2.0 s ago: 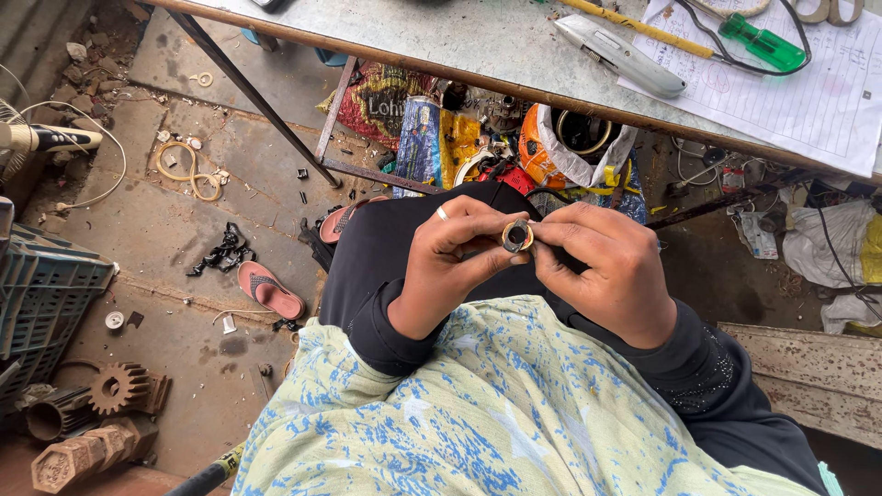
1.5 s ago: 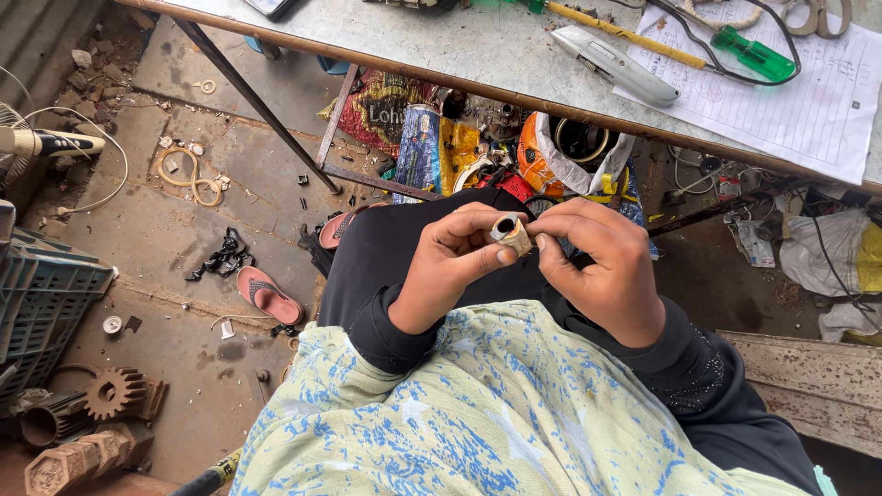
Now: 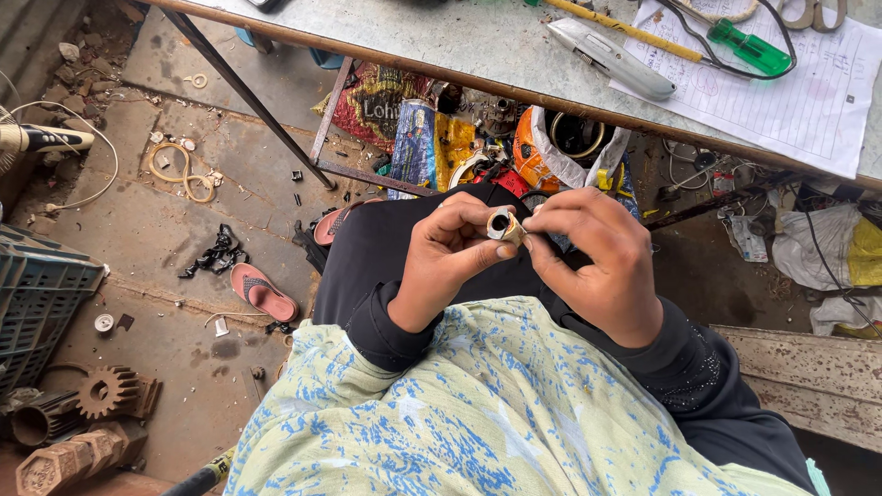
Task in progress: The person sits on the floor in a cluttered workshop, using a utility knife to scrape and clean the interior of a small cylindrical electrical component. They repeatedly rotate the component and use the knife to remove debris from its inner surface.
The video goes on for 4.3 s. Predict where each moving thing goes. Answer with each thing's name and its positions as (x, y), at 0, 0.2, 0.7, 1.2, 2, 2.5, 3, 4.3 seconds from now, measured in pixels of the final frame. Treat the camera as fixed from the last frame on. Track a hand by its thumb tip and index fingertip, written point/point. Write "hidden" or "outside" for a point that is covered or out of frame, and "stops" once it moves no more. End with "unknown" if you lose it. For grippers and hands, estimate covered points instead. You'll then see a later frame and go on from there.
small paper-wrapped cylindrical coil: (504, 227) (506, 230) (516, 243) (515, 236) (507, 233) (509, 232) (503, 222) (504, 233)
left hand: (506, 251)/(506, 220) (509, 252)/(502, 226) (511, 262)/(520, 235) (504, 248)/(514, 227) (512, 252)/(507, 213) (510, 251)/(516, 206) (505, 242)/(511, 192) (491, 235)/(506, 209)
right hand: (534, 239)/(537, 222) (526, 241)/(536, 230) (580, 212)/(585, 206) (537, 238)/(531, 214) (531, 237)/(525, 218) (523, 237)/(531, 228) (529, 233)/(532, 218) (538, 232)/(538, 219)

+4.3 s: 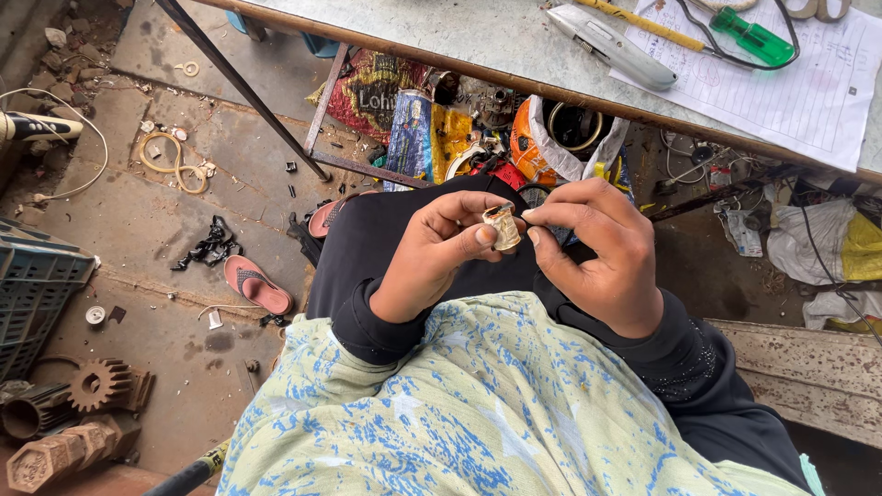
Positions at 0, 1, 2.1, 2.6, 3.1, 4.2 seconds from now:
small paper-wrapped cylindrical coil: (502, 227) (437, 190) (452, 98) (470, 16) outside (402, 87)
large rusty scissors: (814, 7) (814, 7) (814, 7) (814, 7) outside (509, 226)
left hand: (488, 228)/(503, 203) (426, 195)/(452, 176) (453, 104)/(456, 83) (476, 27)/(474, 6) (496, 8)/outside (383, 98)/(420, 62)
right hand: (537, 226)/(537, 213) (634, 41)/(646, 25) (816, 13)/(820, 4) (799, 17)/(819, 6) (757, 41)/(781, 28) (599, 301)/(552, 245)

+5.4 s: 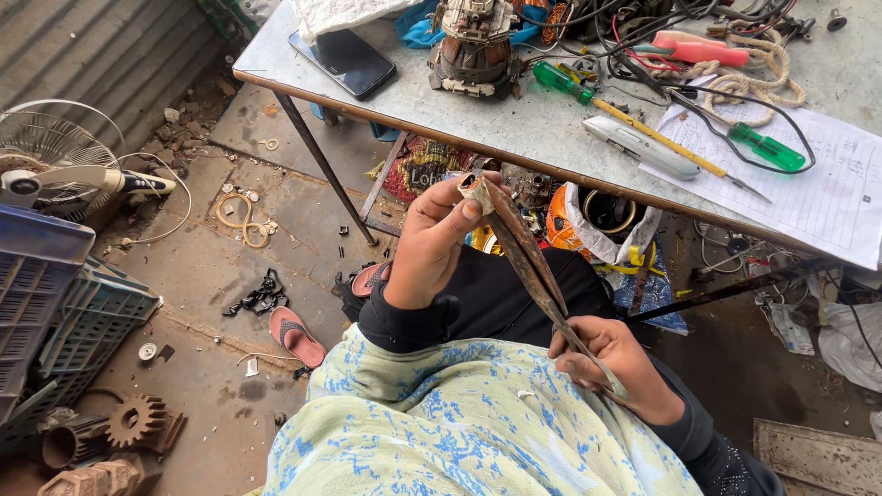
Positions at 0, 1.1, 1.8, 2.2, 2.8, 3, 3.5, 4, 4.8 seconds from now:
small paper-wrapped cylindrical coil: (475, 192) (448, 177) (451, 181) (451, 182) (446, 189) (440, 184) stops
large rusty scissors: (554, 311) (557, 308) (554, 313) (555, 320) (589, 287) (559, 317) stops
left hand: (472, 204)/(490, 177) (430, 182)/(464, 162) (435, 185)/(464, 164) (442, 188)/(465, 167) (430, 194)/(461, 173) (420, 192)/(455, 168) (420, 190)/(456, 165) (423, 194)/(451, 163) (424, 194)/(449, 166)
right hand: (563, 364)/(556, 357) (580, 372)/(559, 352) (585, 372)/(559, 360) (548, 377)/(548, 351) (598, 353)/(575, 330) (569, 378)/(558, 349) (566, 381)/(555, 353) stops

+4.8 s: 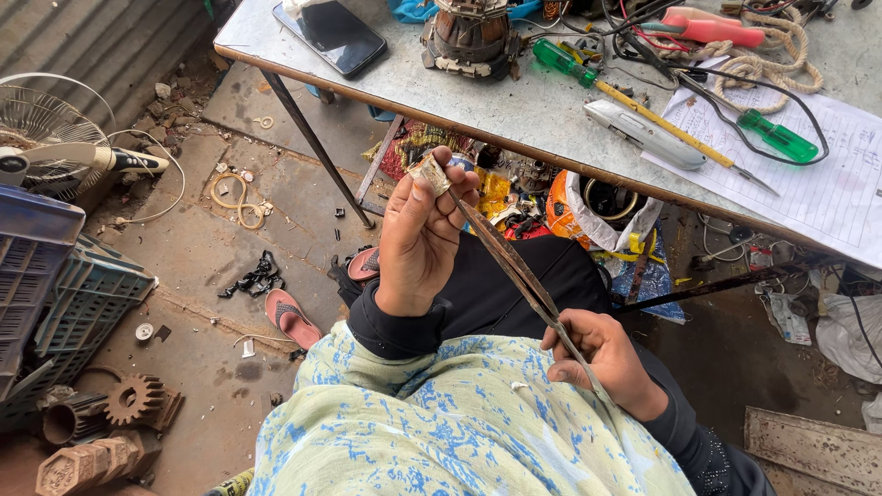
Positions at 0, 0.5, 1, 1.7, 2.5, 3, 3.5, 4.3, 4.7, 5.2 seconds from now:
small paper-wrapped cylindrical coil: (430, 176) (439, 178) (449, 179) (442, 175) (435, 146) (467, 168) (483, 165) (469, 168) (431, 171) (374, 165)
large rusty scissors: (551, 317) (555, 324) (552, 326) (559, 315) (771, 211) (869, 112) (836, 108) stops
long screwdriver with yellow shaft and green handle: (645, 112) (645, 112) (645, 112) (645, 112) (645, 112) (645, 112) (641, 107) (775, 177) (545, 307) (517, 300)
left hand: (416, 184)/(442, 154) (436, 189)/(457, 166) (441, 188)/(466, 168) (446, 193)/(462, 163) (419, 147)/(446, 135) (454, 167)/(479, 147) (469, 167)/(500, 156) (448, 166)/(484, 161) (415, 170)/(438, 158) (352, 171)/(380, 147)
right hand: (556, 381)/(551, 348) (559, 384)/(553, 358) (563, 386)/(547, 362) (556, 361)/(560, 359) (751, 252)/(729, 262) (844, 162)/outside (699, 120)/(705, 113) (768, 188)/(774, 185) (534, 297)/(516, 280) (555, 333)/(531, 277)

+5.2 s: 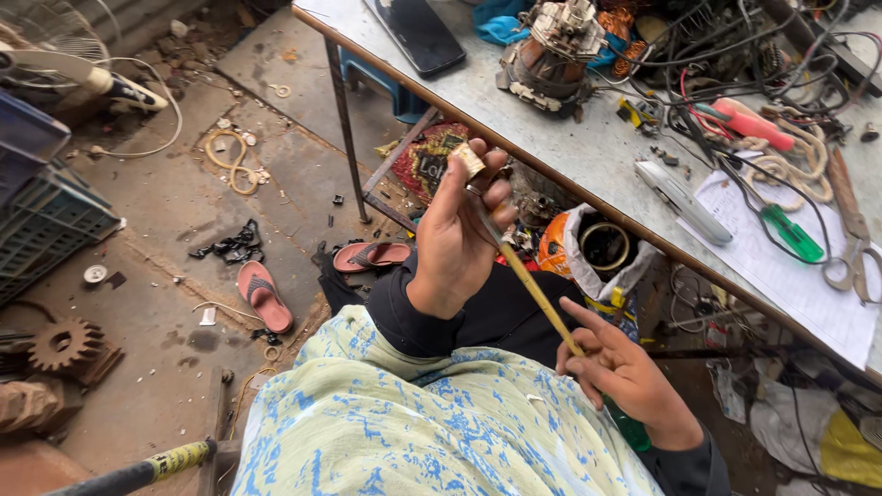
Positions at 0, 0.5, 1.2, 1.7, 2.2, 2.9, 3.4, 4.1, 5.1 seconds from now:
small paper-wrapped cylindrical coil: (469, 161) (475, 173) (474, 175) (471, 182) (465, 183) (480, 178) (485, 181) (473, 189) (465, 201)
long screwdriver with yellow shaft and green handle: (558, 325) (567, 324) (562, 327) (559, 326) (554, 334) (555, 336) (558, 331) (564, 324) (529, 343)
left hand: (447, 162)/(479, 146) (451, 177)/(497, 157) (450, 180)/(496, 158) (454, 191)/(488, 160) (451, 193)/(476, 162) (468, 184)/(497, 166) (477, 190)/(504, 167) (449, 186)/(495, 181) (454, 207)/(484, 206)
right hand: (581, 365)/(565, 307) (593, 367)/(573, 321) (588, 371)/(568, 327) (592, 374)/(568, 333) (589, 374)/(552, 343) (579, 380)/(562, 333) (572, 363)/(567, 317) (570, 351)/(562, 306) (540, 366)/(527, 327)

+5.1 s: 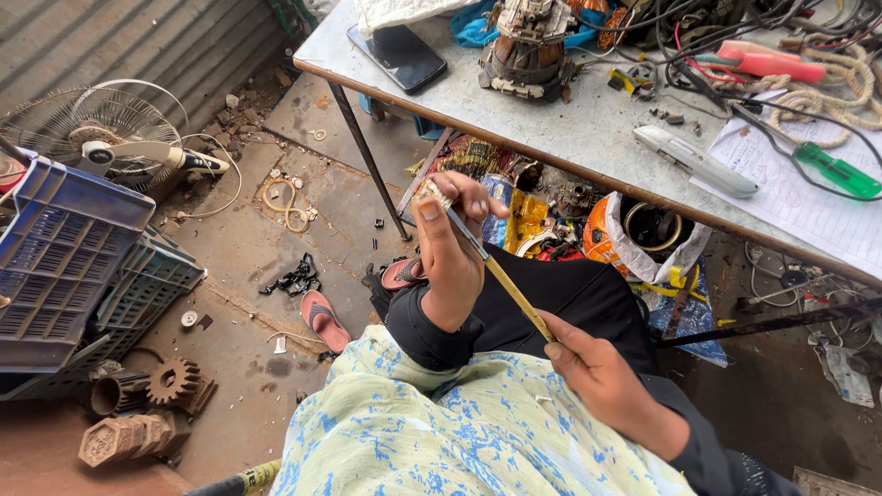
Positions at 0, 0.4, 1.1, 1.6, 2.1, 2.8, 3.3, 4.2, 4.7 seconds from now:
small paper-wrapped cylindrical coil: (431, 197) (466, 200) (520, 201) (574, 239) (629, 282) (629, 284) (622, 280) (636, 289) (629, 276)
long screwdriver with yellow shaft and green handle: (539, 325) (534, 322) (708, 177) (760, 151) stops
left hand: (421, 204)/(452, 198) (457, 193)/(490, 211) (508, 205)/(539, 183) (570, 252)/(591, 226) (623, 298)/(635, 270) (633, 307)/(645, 278) (623, 296)/(623, 269) (626, 298)/(646, 269) (624, 279)/(634, 251)
right hand: (551, 346)/(536, 310) (558, 337)/(522, 323) (716, 203)/(725, 180) (629, 254)/(639, 230) (648, 298)/(659, 294) (662, 289)/(662, 285) (637, 302)/(642, 281) (680, 285)/(685, 283) (672, 279)/(677, 276)

